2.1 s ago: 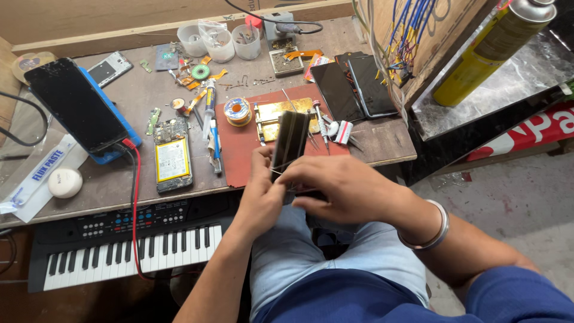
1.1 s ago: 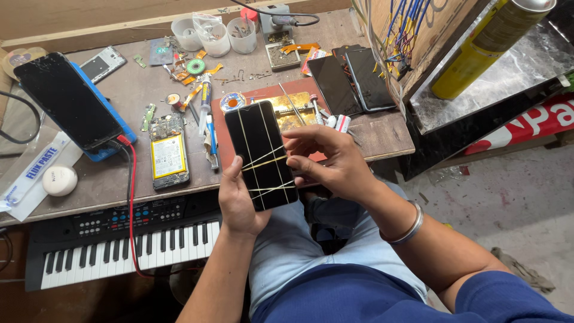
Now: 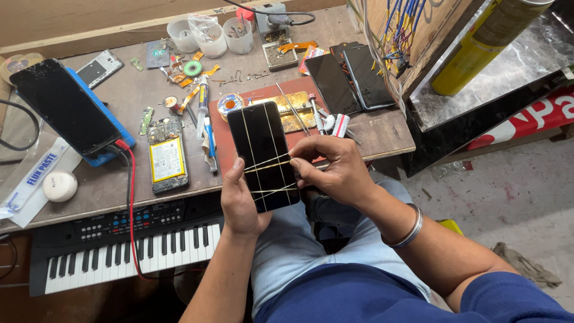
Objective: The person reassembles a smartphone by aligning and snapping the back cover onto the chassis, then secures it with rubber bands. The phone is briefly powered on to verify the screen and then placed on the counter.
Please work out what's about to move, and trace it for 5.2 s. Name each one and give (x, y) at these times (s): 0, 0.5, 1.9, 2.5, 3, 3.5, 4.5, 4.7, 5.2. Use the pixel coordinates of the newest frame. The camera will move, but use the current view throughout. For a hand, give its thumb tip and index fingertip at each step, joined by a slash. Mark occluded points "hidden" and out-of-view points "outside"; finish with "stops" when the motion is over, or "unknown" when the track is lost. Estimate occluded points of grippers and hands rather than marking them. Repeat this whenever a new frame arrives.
silver smartphone wrapped in yellow rubber bands: (263, 157) (264, 156) (269, 155) (263, 151) (273, 140) (273, 136) (293, 158) (293, 159) (284, 153)
left hand: (238, 157)/(263, 139) (239, 157)/(263, 138) (243, 157)/(265, 138) (241, 156)/(263, 135) (265, 152)/(260, 129) (280, 158)/(253, 131) (289, 174)/(254, 150) (294, 177)/(263, 155) (292, 171)/(264, 160)
right hand: (295, 162)/(293, 157) (297, 162)/(290, 145) (303, 160)/(297, 148) (301, 164)/(304, 140) (287, 190)/(292, 154) (297, 182)/(296, 151) (311, 134)/(298, 126) (308, 138)/(293, 135) (301, 164)/(299, 135)

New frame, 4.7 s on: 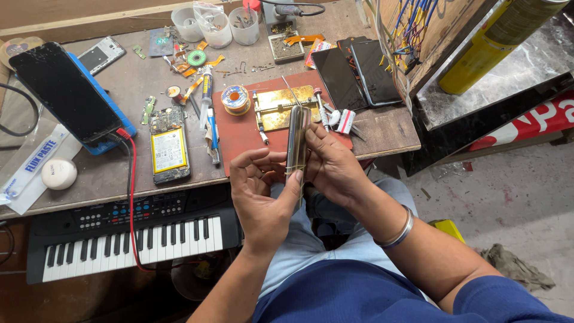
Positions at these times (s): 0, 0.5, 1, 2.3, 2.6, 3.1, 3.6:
silver smartphone wrapped in yellow rubber bands: (297, 154) (289, 147) (290, 147) (284, 155) (284, 155) (301, 163) (377, 169)
left hand: (298, 172)/(267, 149) (296, 166)/(268, 154) (299, 166)/(274, 156) (265, 149)/(266, 138) (265, 149)/(266, 139) (281, 151)/(278, 130) (369, 196)/(369, 160)
right hand: (312, 133)/(297, 130) (304, 159)/(303, 130) (295, 170)/(294, 132) (303, 175)/(289, 147) (303, 175)/(288, 148) (320, 193)/(301, 154) (373, 201)/(378, 160)

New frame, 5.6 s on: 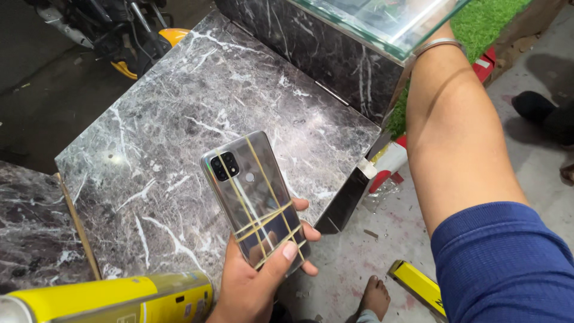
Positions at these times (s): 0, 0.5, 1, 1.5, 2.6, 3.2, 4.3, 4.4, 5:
silver smartphone wrapped in yellow rubber bands: (255, 203) (259, 202) (258, 203) (272, 197) outside outside outside outside outside
left hand: (292, 246)/(291, 203) (294, 247)/(292, 204) (292, 240)/(289, 200) (292, 230)/(292, 194) outside outside outside outside outside

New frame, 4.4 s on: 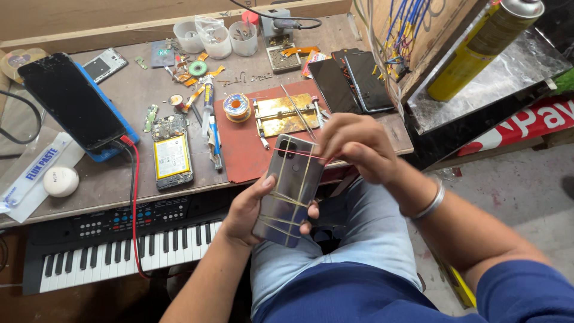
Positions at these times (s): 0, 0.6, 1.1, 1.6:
red rubber band: (307, 155) (300, 177) (300, 178) (301, 174)
left hand: (269, 176)/(306, 171) (276, 216)/(299, 176) (279, 209)/(289, 164) (284, 206)/(288, 161)
right hand: (350, 149)/(329, 163) (333, 143)/(308, 152) (324, 192)/(294, 162) (311, 189)/(299, 150)

